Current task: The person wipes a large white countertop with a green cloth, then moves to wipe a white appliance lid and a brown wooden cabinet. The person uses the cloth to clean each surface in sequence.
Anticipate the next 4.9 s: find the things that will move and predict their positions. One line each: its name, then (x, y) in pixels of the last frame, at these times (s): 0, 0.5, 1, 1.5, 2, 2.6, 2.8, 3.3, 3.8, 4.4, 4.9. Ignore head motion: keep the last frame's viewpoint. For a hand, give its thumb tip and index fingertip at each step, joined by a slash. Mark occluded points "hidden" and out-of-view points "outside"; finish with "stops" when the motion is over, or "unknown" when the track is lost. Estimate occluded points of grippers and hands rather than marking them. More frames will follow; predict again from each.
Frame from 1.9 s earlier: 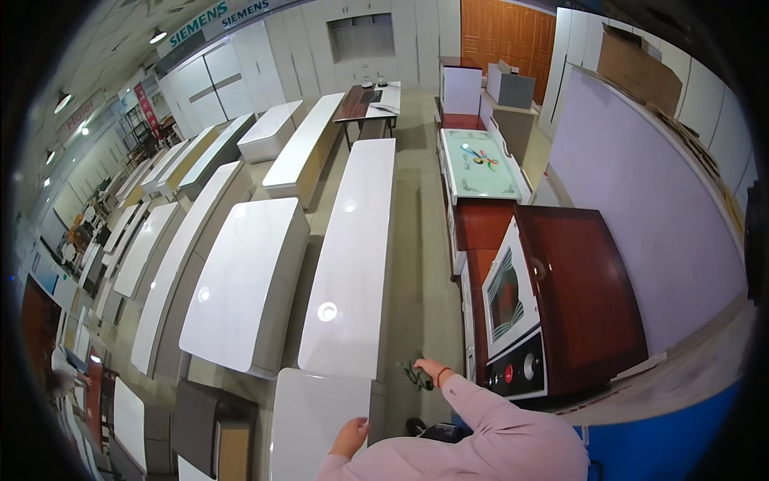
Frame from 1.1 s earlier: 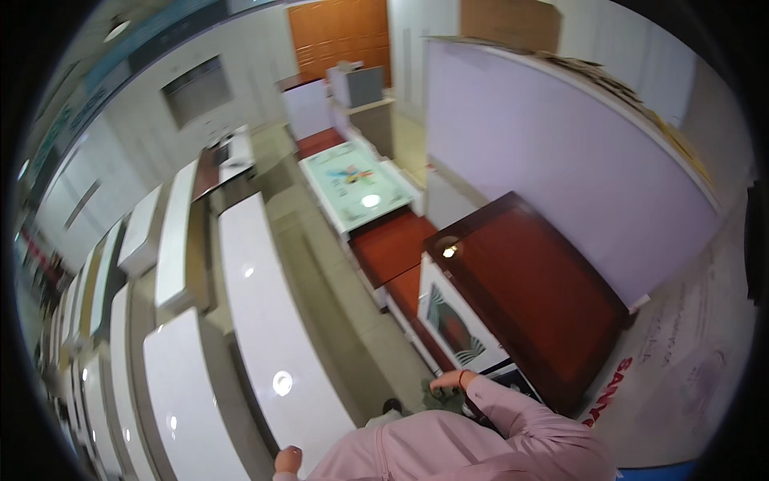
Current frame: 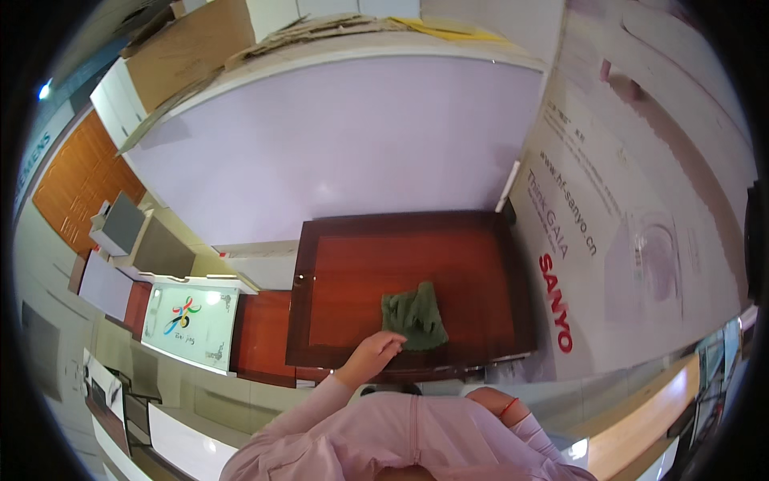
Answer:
green cloth: (415, 317) (415, 317) (460, 295) (497, 286) (479, 259) (472, 294) (450, 321) (352, 284) (335, 282) (349, 289) (349, 289)
left hand: (398, 346)/(405, 341) (359, 361)/(364, 358) (307, 339)/(306, 327) (343, 332)/(342, 315) (333, 330)/(328, 309) (334, 329)/(329, 310) (330, 326)/(326, 309) (312, 319)/(314, 309) (315, 317)/(317, 310) (323, 321)/(324, 317) (324, 323)/(324, 320)
right hand: (462, 407)/(465, 408) (412, 337)/(417, 324) (435, 279)/(455, 266) (487, 291)/(495, 284) (476, 267)/(479, 257) (476, 302)/(473, 290) (455, 335)/(451, 321) (363, 298)/(349, 287) (341, 295)/(333, 275) (442, 413)/(438, 415) (460, 428)/(461, 433)

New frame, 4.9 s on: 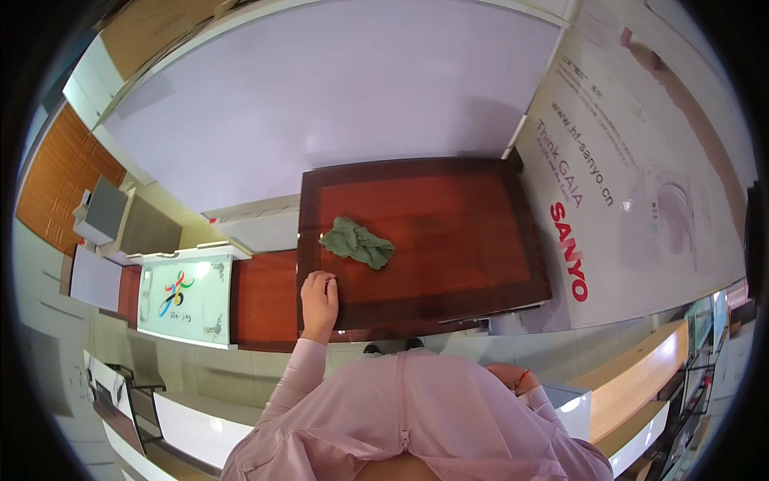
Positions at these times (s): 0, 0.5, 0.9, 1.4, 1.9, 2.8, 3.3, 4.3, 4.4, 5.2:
green cloth: (357, 243) (357, 243) (359, 282) (405, 255) (527, 270) (519, 284) (364, 311) (310, 305) (312, 304) (330, 287)
left hand: (333, 281)/(332, 278) (330, 281)/(331, 278) (332, 283)/(331, 280) (334, 281)/(333, 276) (334, 287)/(333, 282) (332, 289)/(331, 281) (319, 284)/(322, 279) (328, 320)/(308, 300) (330, 317)/(309, 297) (335, 296)/(336, 274)
right hand: (477, 381)/(477, 386) (376, 257)/(376, 234) (384, 289)/(367, 281) (429, 271)/(420, 258) (532, 289)/(540, 271) (531, 299)/(529, 281) (371, 323)/(354, 316) (329, 313)/(312, 295) (338, 312)/(322, 291) (457, 289)/(455, 276)

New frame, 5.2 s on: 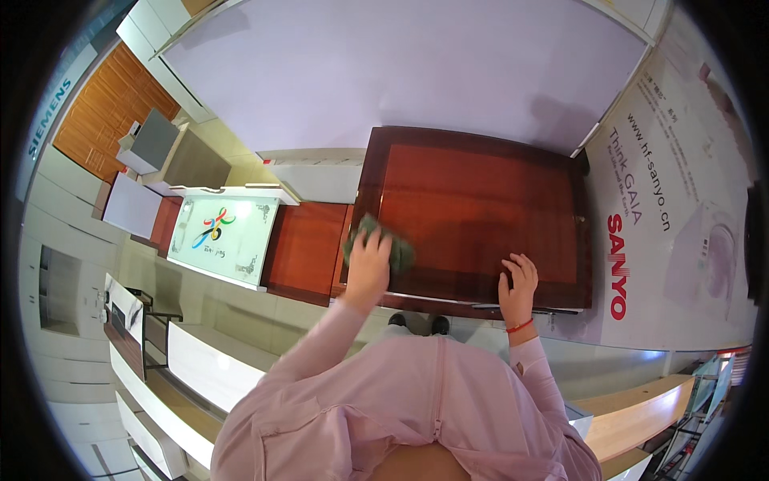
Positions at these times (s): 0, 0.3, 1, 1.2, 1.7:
green cloth: (377, 247) (375, 265) (375, 280) (390, 227) (377, 247)
left hand: (381, 256)/(386, 235) (386, 277)/(390, 251) (392, 303)/(384, 272) (402, 239)/(393, 210) (384, 265)/(384, 240)

